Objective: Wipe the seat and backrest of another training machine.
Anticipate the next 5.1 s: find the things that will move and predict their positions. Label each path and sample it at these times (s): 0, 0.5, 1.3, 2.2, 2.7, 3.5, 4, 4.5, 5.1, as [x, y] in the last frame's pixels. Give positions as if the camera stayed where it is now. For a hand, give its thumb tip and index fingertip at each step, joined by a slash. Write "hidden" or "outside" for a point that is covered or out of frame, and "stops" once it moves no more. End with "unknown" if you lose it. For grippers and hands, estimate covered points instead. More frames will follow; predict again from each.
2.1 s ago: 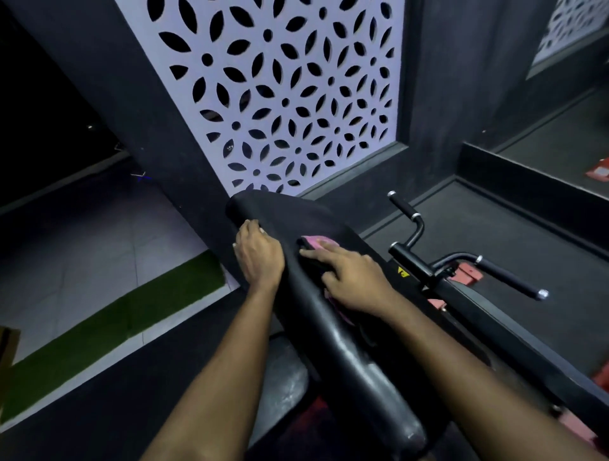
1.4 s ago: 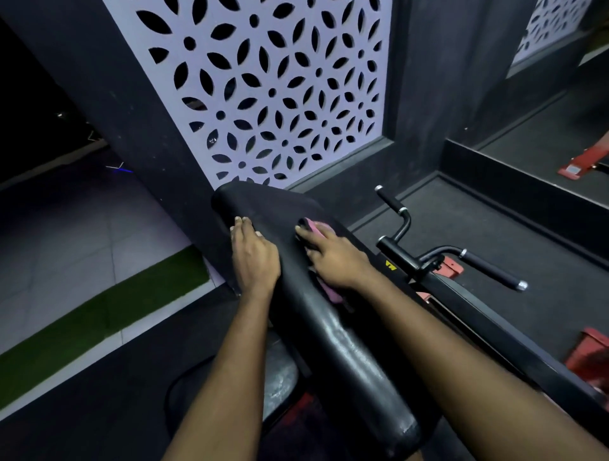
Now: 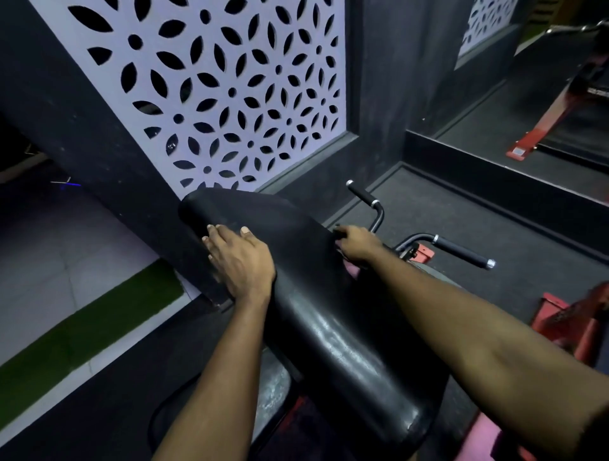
pink cloth with black trim: [351, 264] [443, 328] [334, 261] [449, 364] [451, 347] [455, 351] [476, 356] [423, 299] [375, 266]
left hand: [241, 231]/[217, 228] [254, 240]/[251, 237] [241, 247]/[249, 240] [331, 276]/[323, 279] [336, 276]/[324, 279] [333, 278]/[323, 283] [343, 247]/[333, 255] [322, 232]/[319, 239] [252, 208]/[246, 212]
right hand: [339, 244]/[332, 234] [437, 322]/[404, 299] [307, 269]/[289, 244] [454, 355]/[468, 324] [463, 340]/[476, 311] [457, 327]/[482, 319] [437, 317]/[435, 322] [402, 284]/[390, 283] [361, 251]/[353, 251]

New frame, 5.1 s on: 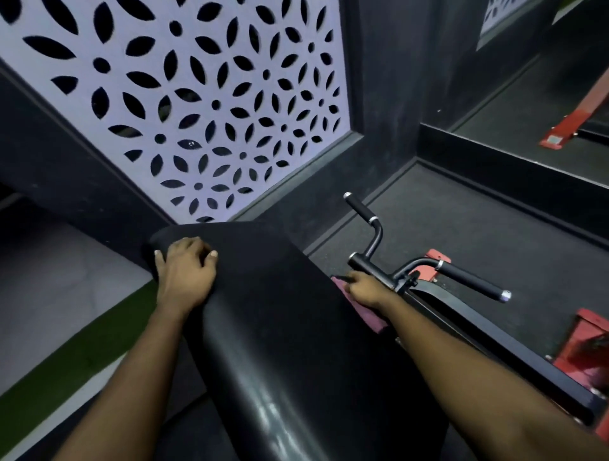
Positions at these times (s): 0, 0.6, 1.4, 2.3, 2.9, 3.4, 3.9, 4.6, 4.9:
pink cloth with black trim: [362, 306] [318, 268] [261, 214] [181, 223] [204, 257] [193, 231] [228, 304] [266, 337] outside
left hand: [212, 253]/[208, 256] [198, 250]/[193, 246] [173, 254]/[154, 244] [168, 262]/[150, 250] [160, 274]/[148, 253] [160, 275]/[149, 253] [156, 285]/[151, 260] [197, 341]/[197, 304] [220, 402]/[224, 356]
right hand: [345, 290]/[339, 287] [302, 247]/[301, 247] [243, 215]/[233, 212] [168, 218]/[162, 218] [215, 265]/[199, 246] [157, 225]/[160, 211] [193, 328]/[186, 292] [223, 340]/[253, 312] [281, 439]/[323, 409]

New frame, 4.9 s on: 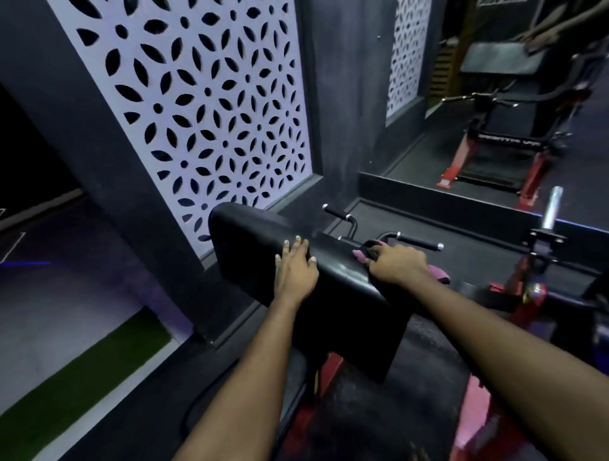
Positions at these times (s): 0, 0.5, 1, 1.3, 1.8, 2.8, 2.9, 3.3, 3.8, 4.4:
pink cloth with black trim: [390, 259] [444, 294] outside outside outside outside outside outside outside hidden
left hand: [312, 258]/[305, 240] [401, 259]/[400, 226] outside outside outside outside outside outside outside unknown
right hand: [357, 250]/[369, 251] [440, 255]/[444, 250] outside outside outside outside outside outside outside unknown

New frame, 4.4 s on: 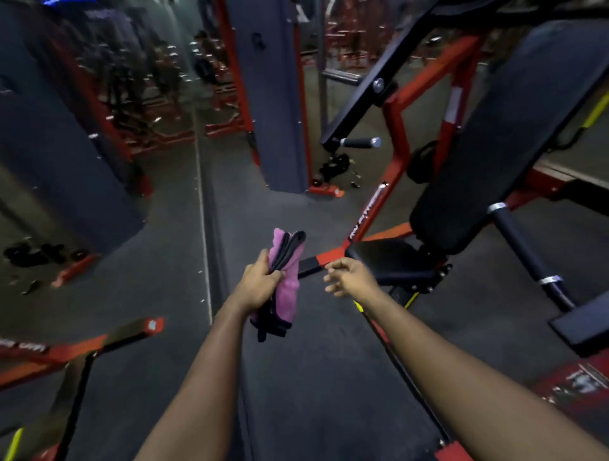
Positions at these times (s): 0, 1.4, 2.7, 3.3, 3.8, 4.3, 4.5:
pink cloth with black trim: [283, 281] [362, 235] [377, 266] [365, 247] [369, 247] [379, 253] [387, 261]
left hand: [277, 272]/[277, 263] [362, 226]/[364, 229] [373, 271]/[384, 279] [359, 251]/[371, 255] [364, 252]/[377, 255] [373, 257]/[386, 262] [384, 266]/[395, 272]
right hand: [333, 273]/[329, 270] [371, 243]/[374, 248] [366, 278]/[374, 277] [366, 280]/[375, 281] [368, 276]/[374, 276] [375, 273]/[380, 282] [374, 273]/[380, 282]

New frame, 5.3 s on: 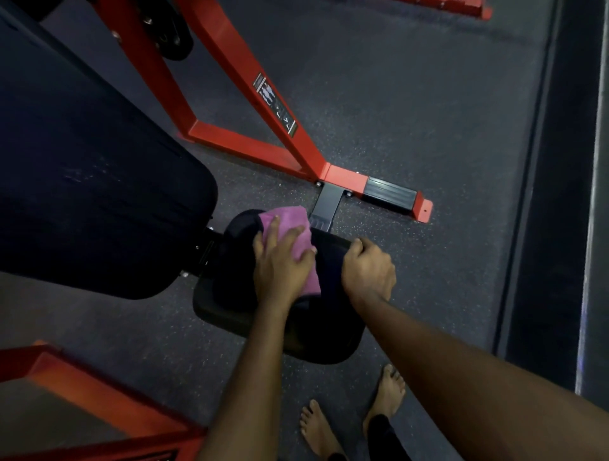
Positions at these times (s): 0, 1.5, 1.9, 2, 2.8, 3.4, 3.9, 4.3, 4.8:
pink cloth with black trim: [290, 247] [258, 218] [259, 245] [258, 239] [331, 329] [246, 330] [241, 309] [247, 331] [224, 283]
left hand: [310, 250]/[303, 225] [263, 214]/[261, 203] [270, 237]/[268, 219] [266, 230]/[264, 212] [355, 322]/[337, 288] [252, 321]/[240, 299] [247, 296]/[238, 281] [257, 319]/[227, 308] [231, 276]/[222, 252]
right hand: [361, 239]/[351, 250] [353, 239]/[352, 250] [353, 240]/[352, 250] [353, 240]/[351, 250] [354, 245]/[344, 239] [357, 238]/[348, 236] [350, 246]/[358, 241] stops

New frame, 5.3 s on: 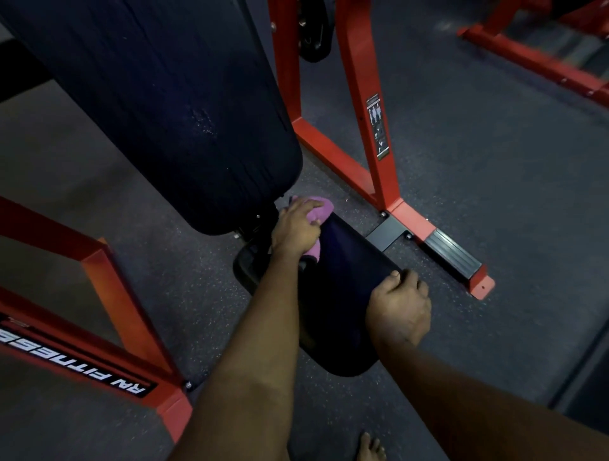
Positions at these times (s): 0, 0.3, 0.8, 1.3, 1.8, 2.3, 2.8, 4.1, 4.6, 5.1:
pink cloth with black trim: [308, 224] [269, 247] [292, 335] [308, 351] [239, 281] [267, 303] [395, 275] [385, 277] [359, 250] [329, 222]
left hand: [314, 221]/[323, 203] [269, 246]/[273, 225] [292, 322]/[257, 309] [305, 330]/[262, 324] [241, 261]/[240, 251] [283, 306]/[272, 274] [399, 285]/[417, 240] [402, 272]/[405, 258] [381, 238]/[375, 237] [342, 210]/[340, 210]
right hand: [398, 273]/[406, 272] [397, 273]/[406, 273] [398, 274]/[407, 275] [397, 274]/[407, 273] [397, 275]/[409, 272] [402, 271]/[407, 270] [433, 301]/[410, 290] [432, 302]/[416, 300] [430, 278]/[413, 291] [427, 278]/[411, 292]

